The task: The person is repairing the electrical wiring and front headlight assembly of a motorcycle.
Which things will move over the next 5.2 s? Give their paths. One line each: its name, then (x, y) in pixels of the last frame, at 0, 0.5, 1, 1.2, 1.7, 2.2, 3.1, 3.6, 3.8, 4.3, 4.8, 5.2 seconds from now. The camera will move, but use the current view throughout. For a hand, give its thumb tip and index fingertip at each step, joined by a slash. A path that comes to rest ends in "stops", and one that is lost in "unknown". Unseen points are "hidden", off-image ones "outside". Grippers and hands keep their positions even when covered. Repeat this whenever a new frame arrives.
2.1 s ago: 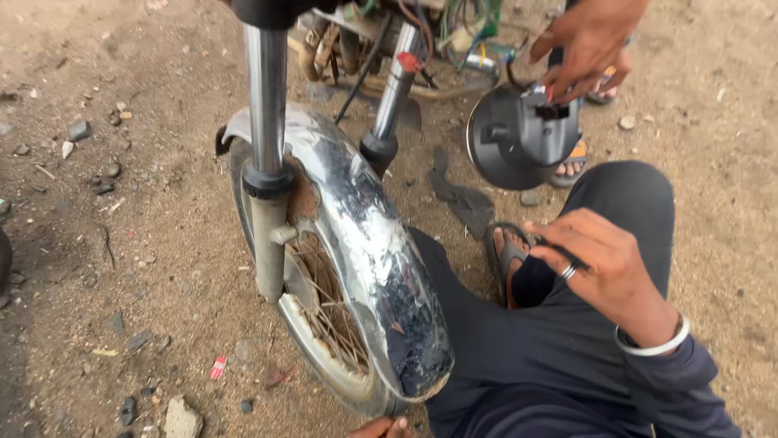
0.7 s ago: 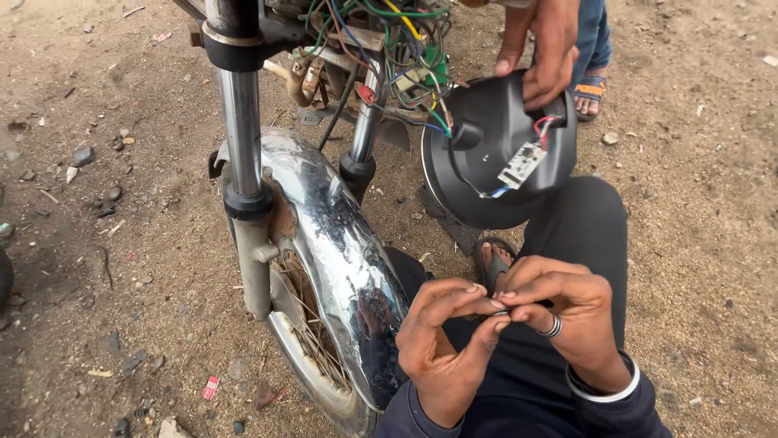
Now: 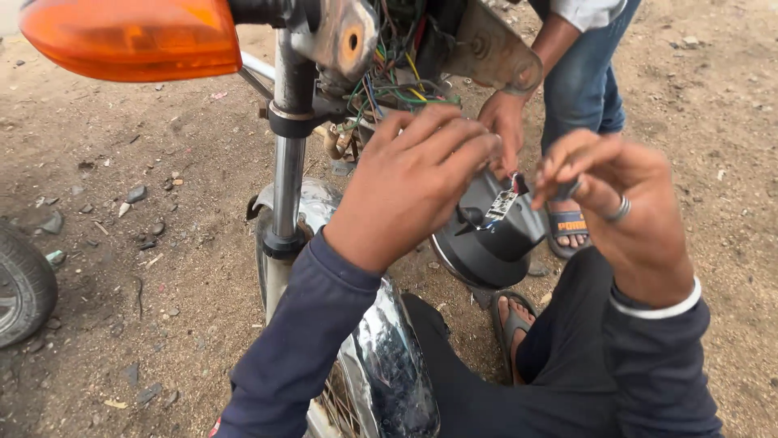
strip of black electrical tape: (564, 191) (477, 206) (480, 204) (483, 201) (497, 189) (511, 157) (500, 181) (482, 191) (479, 189) (484, 187) (453, 210) (457, 205)
thin coloured headlight wires: hidden hidden (465, 176) (470, 175) (486, 178) (491, 161) (481, 181) (467, 187) (461, 186) (451, 191) (437, 206) (434, 214)
left hand: (468, 171)/(490, 141) (456, 180)/(462, 158) (458, 196)/(449, 179) (462, 193)/(451, 174) (493, 208)/(473, 204) (470, 195)/(470, 167) (474, 210)/(477, 203) (481, 199)/(471, 201) (472, 197)/(458, 204) (466, 202)/(451, 188) (444, 214)/(445, 200) (445, 216)/(444, 199)
right hand: (581, 190)/(565, 189) (487, 201)/(478, 196) (489, 199)/(475, 202) (494, 197)/(481, 200) (506, 189)/(490, 194) (529, 152)/(503, 161) (511, 177)/(496, 183) (494, 188)/(486, 196) (490, 188)/(486, 197) (493, 183)/(488, 188) (478, 237)/(474, 225) (468, 207)/(466, 204)

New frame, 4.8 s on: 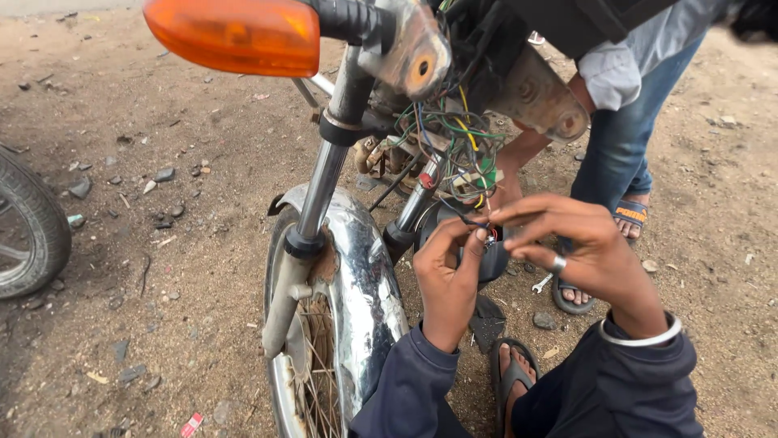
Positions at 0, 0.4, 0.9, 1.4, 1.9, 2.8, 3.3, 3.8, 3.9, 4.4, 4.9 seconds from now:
strip of black electrical tape: (496, 231) (497, 229) (487, 231) (485, 234) (480, 228) (465, 228) (479, 227) (468, 227) (468, 227) (475, 223) (475, 225)
thin coloured headlight wires: (483, 224) (481, 231) (479, 233) (478, 232) (473, 226) (459, 223) (464, 223) (462, 224) (462, 223) (469, 230) (470, 230)
left hand: (484, 234)/(486, 221) (484, 236)/(485, 220) (484, 243)/(482, 225) (477, 242)/(479, 231) (471, 238)/(476, 228) (457, 229)/(442, 215) (459, 233)/(453, 221) (461, 234)/(463, 226) (459, 233)/(457, 222) (476, 244)/(469, 223) (475, 238)/(469, 226)
right hand: (517, 262)/(515, 250) (507, 233)/(506, 229) (497, 240)/(498, 238) (495, 242)/(494, 236) (488, 236)/(489, 229) (474, 239)/(474, 229) (499, 235)/(492, 221) (473, 239)/(476, 227) (476, 236)/(480, 227) (483, 232)/(484, 226) (484, 237)/(484, 227)

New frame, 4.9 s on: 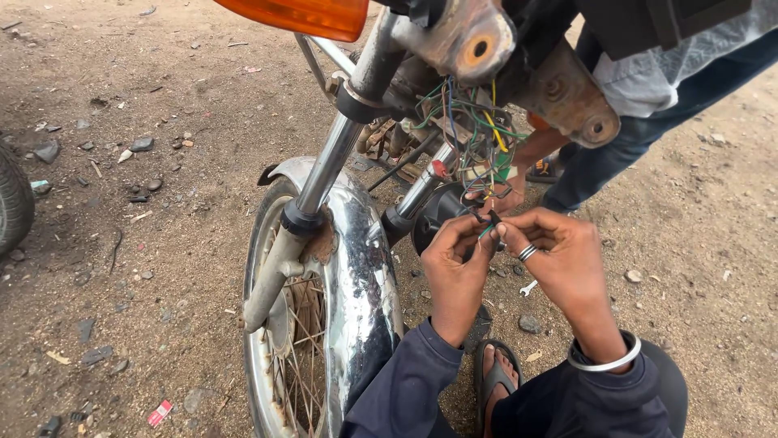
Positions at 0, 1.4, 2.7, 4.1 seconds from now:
strip of black electrical tape: (495, 219) (481, 216) (479, 206) (470, 215)
thin coloured headlight wires: (489, 224) (477, 220) (471, 212) (461, 213)
left hand: (495, 233)/(489, 219) (485, 227)/(488, 213) (478, 220)/(487, 221) (478, 229)/(478, 224)
right hand: (503, 232)/(502, 222) (489, 210)/(506, 216) (480, 201)/(473, 190) (483, 214)/(494, 204)

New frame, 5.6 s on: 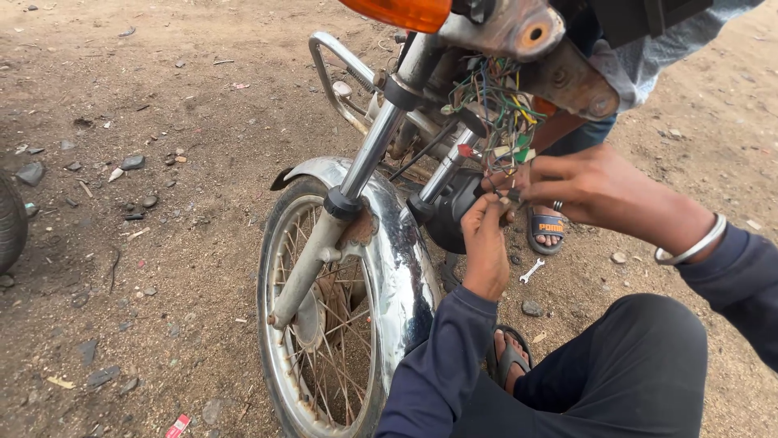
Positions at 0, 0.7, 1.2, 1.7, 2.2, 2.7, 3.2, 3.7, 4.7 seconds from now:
strip of black electrical tape: (513, 195) (527, 196) (514, 195) (507, 193) (507, 183) (496, 183) (521, 190) (503, 186) (487, 180)
left hand: (499, 198)/(510, 196) (513, 200)/(513, 197) (500, 198)/(503, 205) (504, 200)/(508, 203) (511, 197)/(507, 192) (506, 199)/(499, 191) (502, 200)/(504, 197) (490, 190)/(493, 203) (494, 197)/(492, 188)
right hand: (552, 205)/(527, 194) (563, 206)/(545, 199) (538, 181)/(518, 179) (511, 182)/(497, 175) (542, 184)/(535, 170) (515, 184)/(508, 173) (564, 196)/(544, 185) (511, 177)/(504, 173) (524, 183)/(516, 171)

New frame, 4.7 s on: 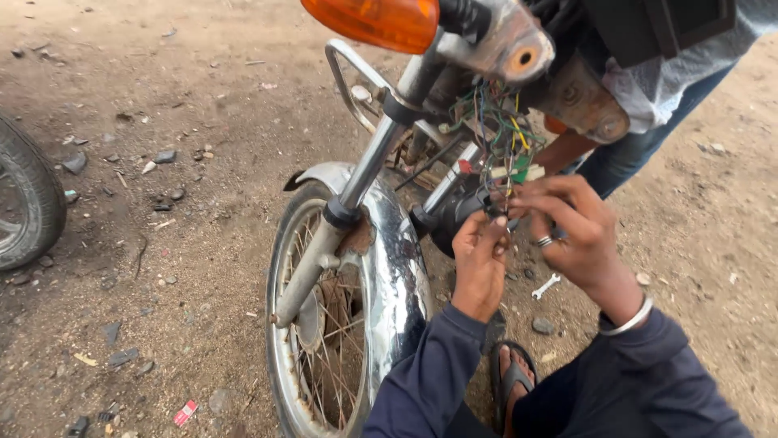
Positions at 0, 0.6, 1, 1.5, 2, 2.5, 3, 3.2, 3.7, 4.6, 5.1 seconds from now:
thin coloured headlight wires: (502, 212) (499, 221) (495, 221) (495, 221) (489, 216) (475, 212) (481, 215) (480, 218) (481, 220) (485, 221) (489, 219)
left hand: (503, 222)/(502, 212) (503, 229)/(500, 218) (506, 230)/(502, 219) (502, 230)/(501, 235) (487, 220)/(495, 236) (477, 217)/(484, 222) (483, 220)/(476, 218) (487, 220)/(481, 216) (488, 220)/(484, 219) (488, 225)/(487, 222) (489, 227)/(492, 224)
right hand: (534, 212)/(525, 199) (512, 234)/(503, 211) (534, 227)/(511, 216) (533, 220)/(503, 219) (511, 207)/(505, 202) (482, 209)/(487, 203) (509, 217)/(496, 201) (496, 219)/(491, 201) (498, 220)/(497, 203) (505, 222)/(503, 208) (531, 219)/(516, 215)

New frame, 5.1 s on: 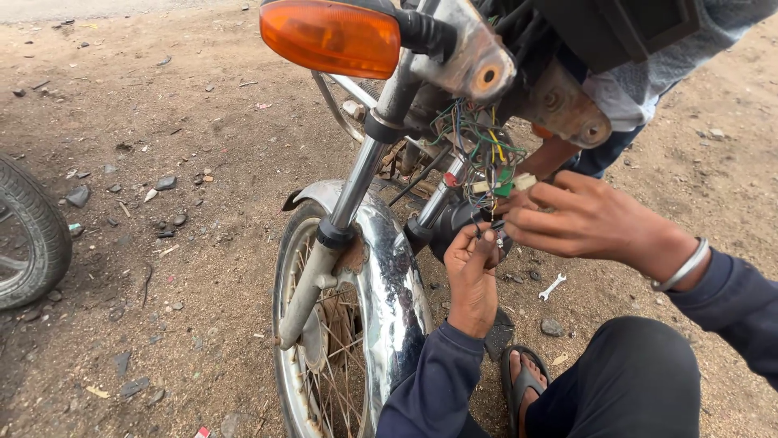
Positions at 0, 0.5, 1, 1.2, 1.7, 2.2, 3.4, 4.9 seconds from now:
strip of black electrical tape: (497, 224) (488, 226) (486, 214) (484, 214) (479, 216) (484, 207) (498, 210) (484, 206)
thin coloured headlight wires: (487, 225) (478, 225) (477, 217) (479, 219) (475, 223) (478, 217) (492, 210) (481, 204)
left hand: (488, 233)/(491, 229) (472, 226)/(481, 243) (479, 224)/(478, 216) (482, 222)/(477, 218) (486, 225)/(484, 219) (492, 227)/(490, 222) (494, 217)/(499, 217) (501, 225)/(496, 233)
right hand: (531, 222)/(515, 219) (500, 210)/(487, 210) (500, 207)/(493, 202) (515, 205)/(508, 200) (515, 224)/(495, 217) (517, 209)/(500, 200) (510, 212)/(506, 209) (498, 211)/(499, 205)

